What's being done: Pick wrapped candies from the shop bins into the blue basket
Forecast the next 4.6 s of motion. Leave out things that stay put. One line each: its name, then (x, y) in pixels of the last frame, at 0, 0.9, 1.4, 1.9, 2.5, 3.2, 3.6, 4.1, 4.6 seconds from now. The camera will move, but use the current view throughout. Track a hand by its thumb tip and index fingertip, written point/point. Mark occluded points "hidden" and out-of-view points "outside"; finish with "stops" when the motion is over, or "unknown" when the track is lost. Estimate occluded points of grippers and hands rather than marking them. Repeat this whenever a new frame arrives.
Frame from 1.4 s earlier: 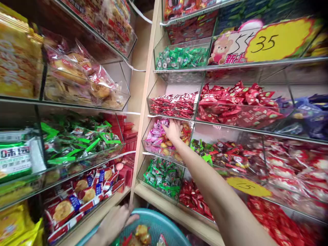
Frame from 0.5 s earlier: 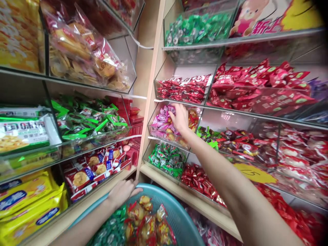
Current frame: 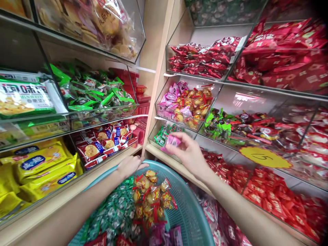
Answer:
blue plastic basket: (146, 213) (135, 229) (144, 199) (146, 200) (148, 200) outside (129, 242) (143, 199) (141, 182)
pink wrapped candy: (173, 141) (166, 225) hidden hidden hidden hidden hidden hidden hidden
pink wrapped candy: hidden hidden hidden hidden (190, 98) (154, 224) (146, 237) hidden hidden
right hand: (168, 145)/(169, 136) (176, 220)/(170, 219) (166, 227)/(167, 219) (187, 106)/(180, 104) (192, 104)/(189, 107) (159, 219)/(156, 226) (147, 231)/(150, 239) (133, 242)/(140, 237) unknown

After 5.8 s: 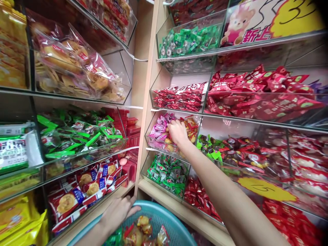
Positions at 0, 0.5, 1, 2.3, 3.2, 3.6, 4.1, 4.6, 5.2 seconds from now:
blue plastic basket: (138, 229) (138, 232) outside outside outside outside outside outside outside
yellow candy in red-edged wrapper: hidden (175, 126) (167, 129) (154, 228) (157, 228) (157, 228) (157, 228) (157, 228) hidden
yellow candy in red-edged wrapper: hidden hidden hidden hidden hidden hidden (174, 133) (173, 131) (153, 228)
right hand: (171, 127)/(169, 129) (177, 123)/(174, 124) (172, 125)/(169, 126) (160, 223)/(160, 222) (174, 138)/(168, 131) (176, 135)/(172, 132) (175, 138)/(171, 133) (172, 135)/(170, 128) (150, 242)/(146, 222)

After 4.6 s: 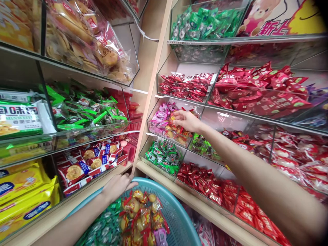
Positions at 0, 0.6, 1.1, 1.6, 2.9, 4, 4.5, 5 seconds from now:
blue plastic basket: (136, 219) outside (131, 235) (136, 221) outside (133, 223) outside outside
yellow candy in red-edged wrapper: (173, 119) (149, 197) (143, 203) (153, 199) hidden hidden hidden hidden
yellow candy in red-edged wrapper: hidden hidden hidden (174, 123) (136, 208) hidden hidden hidden
right hand: (173, 121)/(172, 115) (148, 205)/(144, 192) (142, 214)/(141, 195) (175, 125)/(175, 121) (138, 211)/(135, 218) (160, 161)/(158, 162) (182, 123)/(183, 125) (178, 116)/(181, 120)

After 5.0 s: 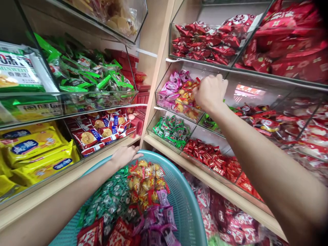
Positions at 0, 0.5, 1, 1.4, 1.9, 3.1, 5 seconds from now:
blue plastic basket: (136, 208) (137, 206) (139, 195) (142, 181) (141, 171) (140, 198) (131, 218)
yellow candy in red-edged wrapper: (195, 92) (154, 155) (149, 163) (151, 160) hidden hidden hidden
yellow candy in red-edged wrapper: hidden hidden hidden hidden (186, 90) (171, 124) (163, 187)
right hand: (192, 84)/(194, 90) (158, 151)/(159, 153) (148, 162)/(150, 162) (154, 148)/(155, 143) (190, 90)/(185, 92) (178, 115)/(174, 119) (168, 191)/(167, 195)

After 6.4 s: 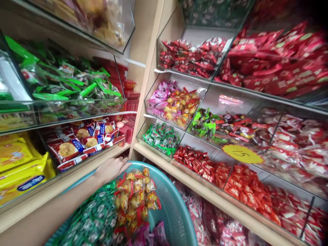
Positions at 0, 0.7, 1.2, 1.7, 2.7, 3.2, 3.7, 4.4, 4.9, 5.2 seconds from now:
blue plastic basket: (127, 213) (130, 192) (132, 181) (129, 186) (129, 193) (129, 218) (128, 221) (128, 217) (129, 202) (129, 215)
yellow candy in red-edged wrapper: hidden hidden hidden hidden (175, 101) (188, 101) (155, 192) (153, 190) stops

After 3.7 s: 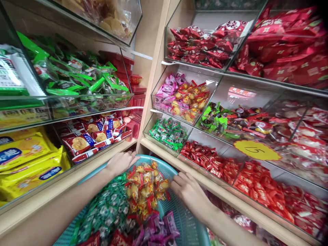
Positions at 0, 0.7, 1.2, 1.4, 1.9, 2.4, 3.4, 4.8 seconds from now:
blue plastic basket: (137, 210) (138, 207) (138, 193) (138, 205) (139, 192) (139, 197) (140, 208) (138, 206)
yellow candy in red-edged wrapper: hidden hidden hidden hidden hidden (179, 92) (169, 147) (161, 172)
right hand: (171, 187)/(175, 193) (165, 187)/(168, 189) (166, 185)/(170, 186) (174, 180)/(177, 182) (172, 149)/(172, 150) (179, 96)/(178, 93) (171, 151)/(168, 143) (163, 175)/(163, 172)

